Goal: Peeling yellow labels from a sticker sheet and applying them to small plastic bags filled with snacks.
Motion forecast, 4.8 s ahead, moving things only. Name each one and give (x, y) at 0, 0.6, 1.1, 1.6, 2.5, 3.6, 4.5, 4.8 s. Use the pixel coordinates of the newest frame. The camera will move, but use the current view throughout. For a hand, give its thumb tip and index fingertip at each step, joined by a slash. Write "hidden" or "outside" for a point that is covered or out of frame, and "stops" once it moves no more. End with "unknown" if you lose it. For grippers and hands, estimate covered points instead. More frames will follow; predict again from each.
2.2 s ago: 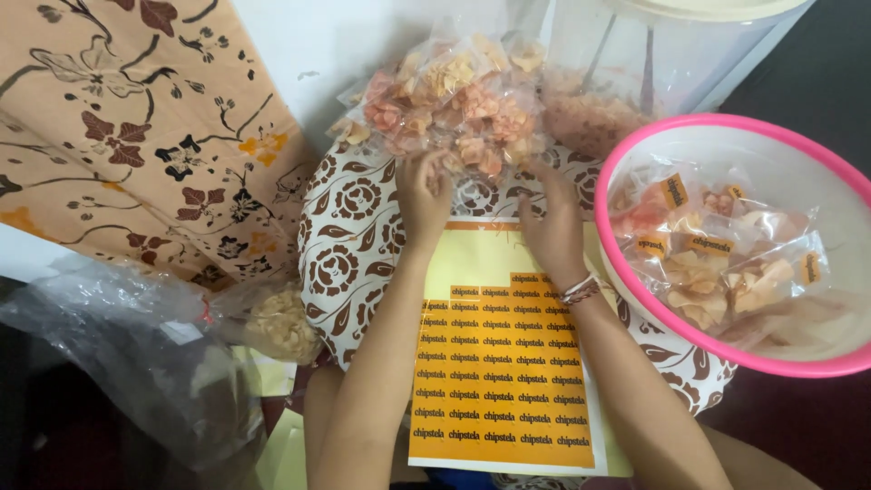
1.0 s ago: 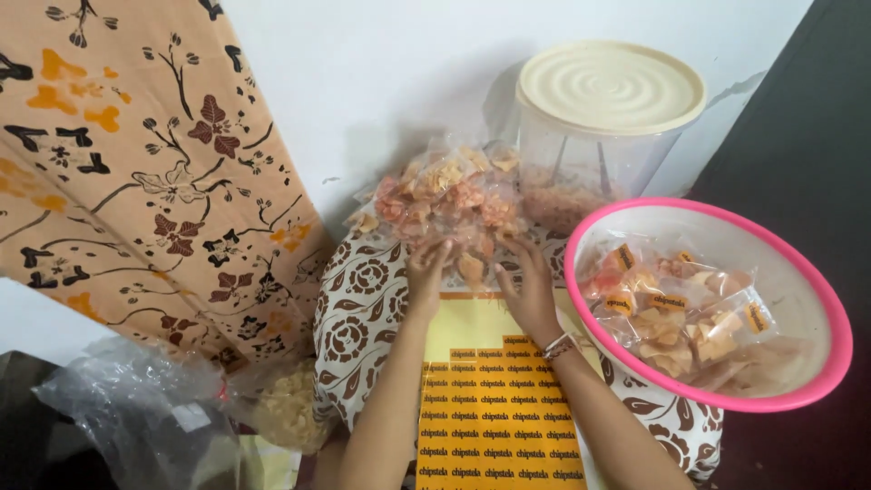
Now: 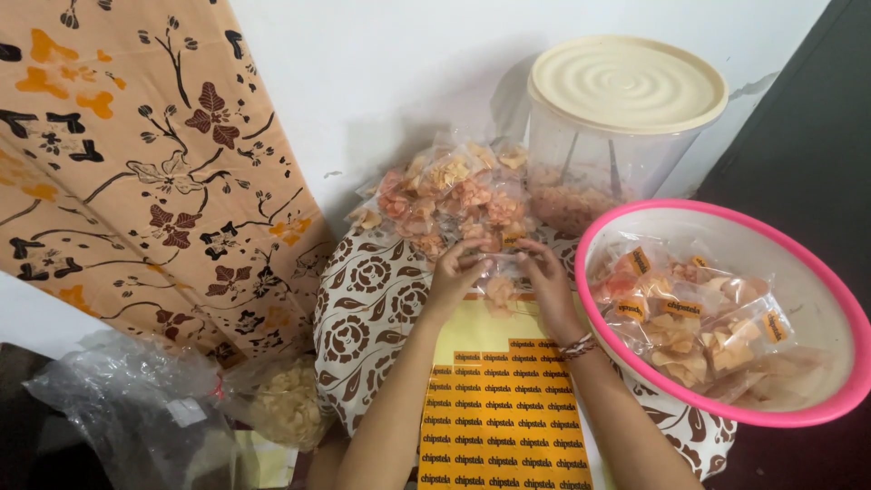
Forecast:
small clear snack bag: (501, 286) (500, 283) (502, 267) (498, 273) (478, 255) (502, 269) stops
yellow chipstela label: (516, 235) (512, 243) (523, 240) (508, 237) (513, 254) (511, 257) (503, 260) (503, 261)
left hand: (493, 265)/(489, 241) (488, 258)/(486, 239) (500, 267)/(483, 234) (514, 283)/(504, 258) (479, 250)/(472, 241) (494, 256)/(498, 254) (494, 256)/(495, 247) (493, 256)/(493, 248)
right hand: (520, 256)/(514, 241) (512, 262)/(507, 262) (526, 254)/(526, 258) (514, 255)/(505, 248) (518, 260)/(532, 242) (509, 263)/(534, 250) (505, 266)/(528, 249) (504, 269)/(525, 251)

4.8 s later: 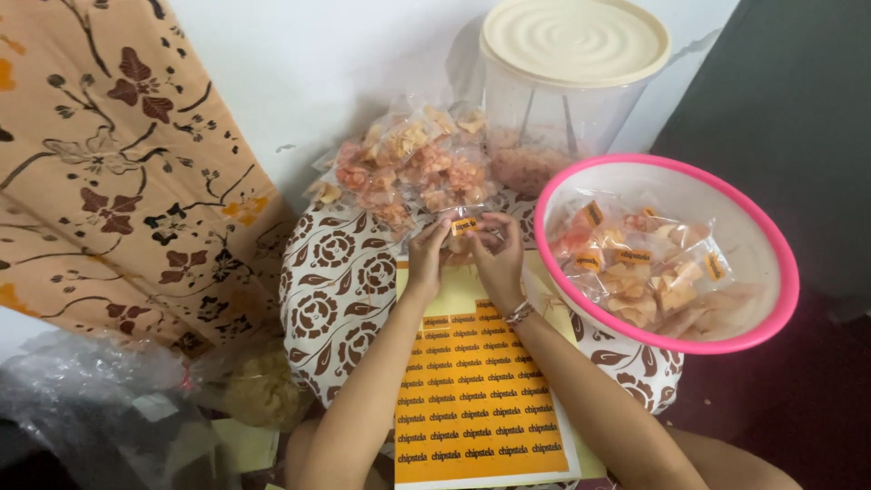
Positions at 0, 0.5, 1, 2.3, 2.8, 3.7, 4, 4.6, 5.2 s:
left hand: (454, 220)/(454, 213) (453, 219)/(452, 211) (451, 218)/(453, 213) (444, 215)/(455, 214) (443, 217)/(455, 214) (437, 214)/(447, 212) (440, 215)/(448, 213) (454, 218)/(463, 216) (455, 220)/(462, 213)
right hand: (465, 233)/(486, 213) (473, 230)/(491, 211) (473, 232)/(490, 213) (477, 228)/(493, 209) (476, 229)/(492, 210) (461, 239)/(497, 195) (463, 236)/(484, 203) (469, 227)/(491, 203) (471, 228)/(492, 206)

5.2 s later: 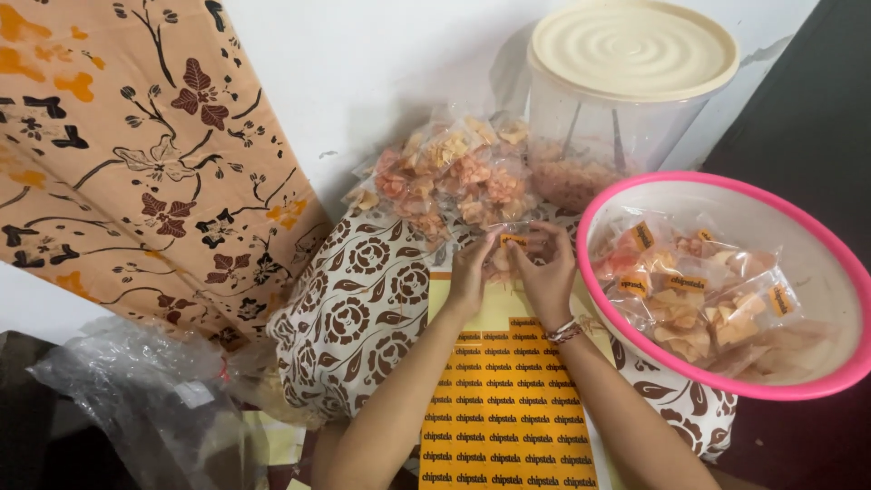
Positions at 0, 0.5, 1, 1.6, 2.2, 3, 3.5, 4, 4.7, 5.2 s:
left hand: (494, 232)/(501, 225) (495, 231)/(504, 230) (495, 236)/(503, 235) (496, 236)/(505, 233) (502, 240)/(503, 232) (497, 239)/(500, 234) (500, 240)/(501, 235) (497, 238)/(499, 235) (502, 240)/(505, 231) (511, 251)/(510, 234)

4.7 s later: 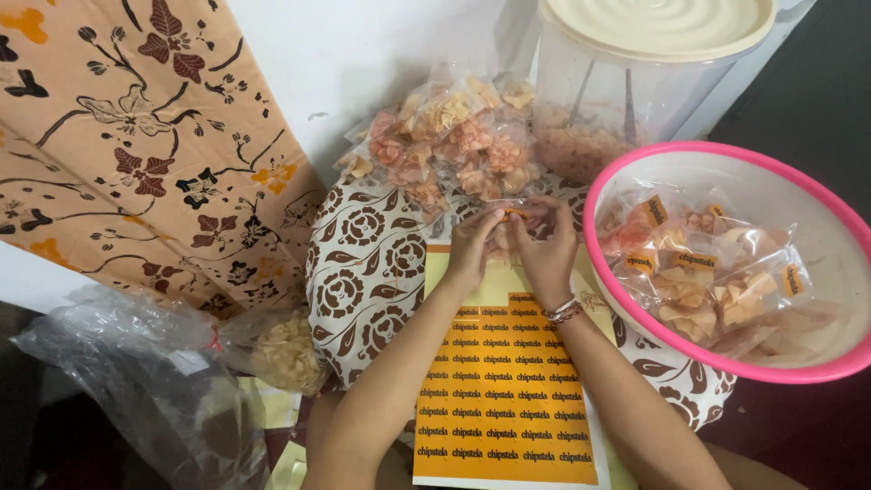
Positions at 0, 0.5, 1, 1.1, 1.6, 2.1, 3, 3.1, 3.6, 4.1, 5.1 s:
right hand: (514, 215)/(531, 197) (518, 212)/(535, 197) (517, 215)/(533, 200) (516, 215)/(533, 199) (519, 215)/(530, 202) (520, 215)/(529, 199) (522, 215)/(533, 203) (520, 215)/(529, 206) (515, 218)/(516, 215) stops

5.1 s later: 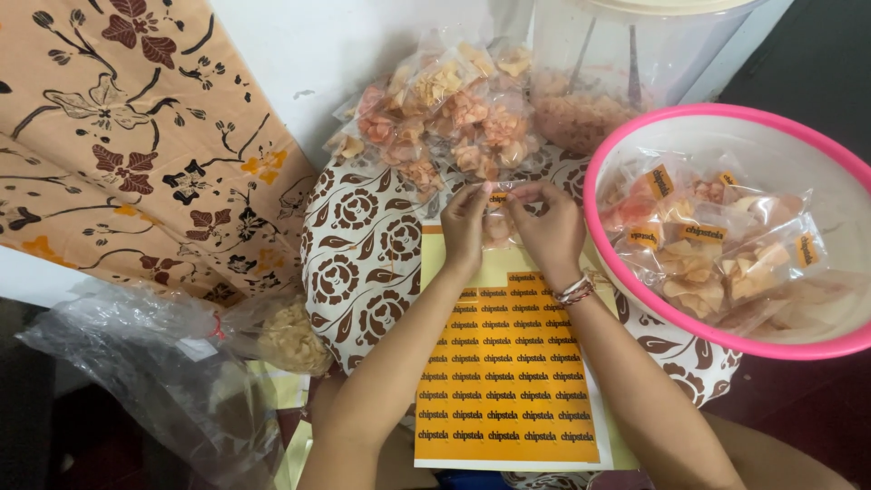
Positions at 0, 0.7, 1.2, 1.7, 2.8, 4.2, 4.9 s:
left hand: (491, 184)/(496, 186) (494, 182)/(498, 187) (494, 182)/(497, 183) (496, 185)/(496, 188) (506, 192)/(503, 183) (494, 180)/(499, 178) (493, 199)/(490, 181)

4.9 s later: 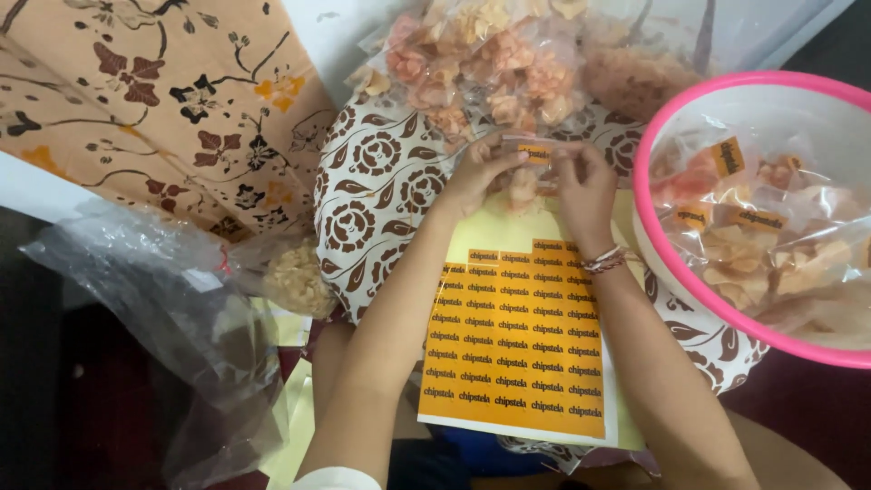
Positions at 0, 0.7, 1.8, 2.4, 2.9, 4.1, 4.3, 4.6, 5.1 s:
small clear snack bag: (527, 174) (528, 178) (527, 175) (528, 178) (534, 177) (556, 161) (598, 135) (683, 110) hidden
yellow chipstela label: (533, 154) (536, 157) (535, 154) (536, 158) (540, 156) (570, 147) (625, 143) (703, 139) hidden
left hand: (530, 155)/(529, 135) (530, 161)/(532, 142) (527, 144)/(531, 134) (524, 143)/(527, 144) (526, 143)/(526, 147) (483, 116)/(513, 117) (482, 115)/(514, 117) (488, 121)/(512, 116) (464, 117)/(492, 110)
right hand: (562, 151)/(553, 151) (556, 154)/(554, 145) (554, 152)/(556, 146) (561, 146)/(560, 145) (563, 148)/(565, 145) (580, 164)/(596, 139) (608, 162)/(639, 153) (657, 173)/(706, 175) (537, 170)/(536, 163)

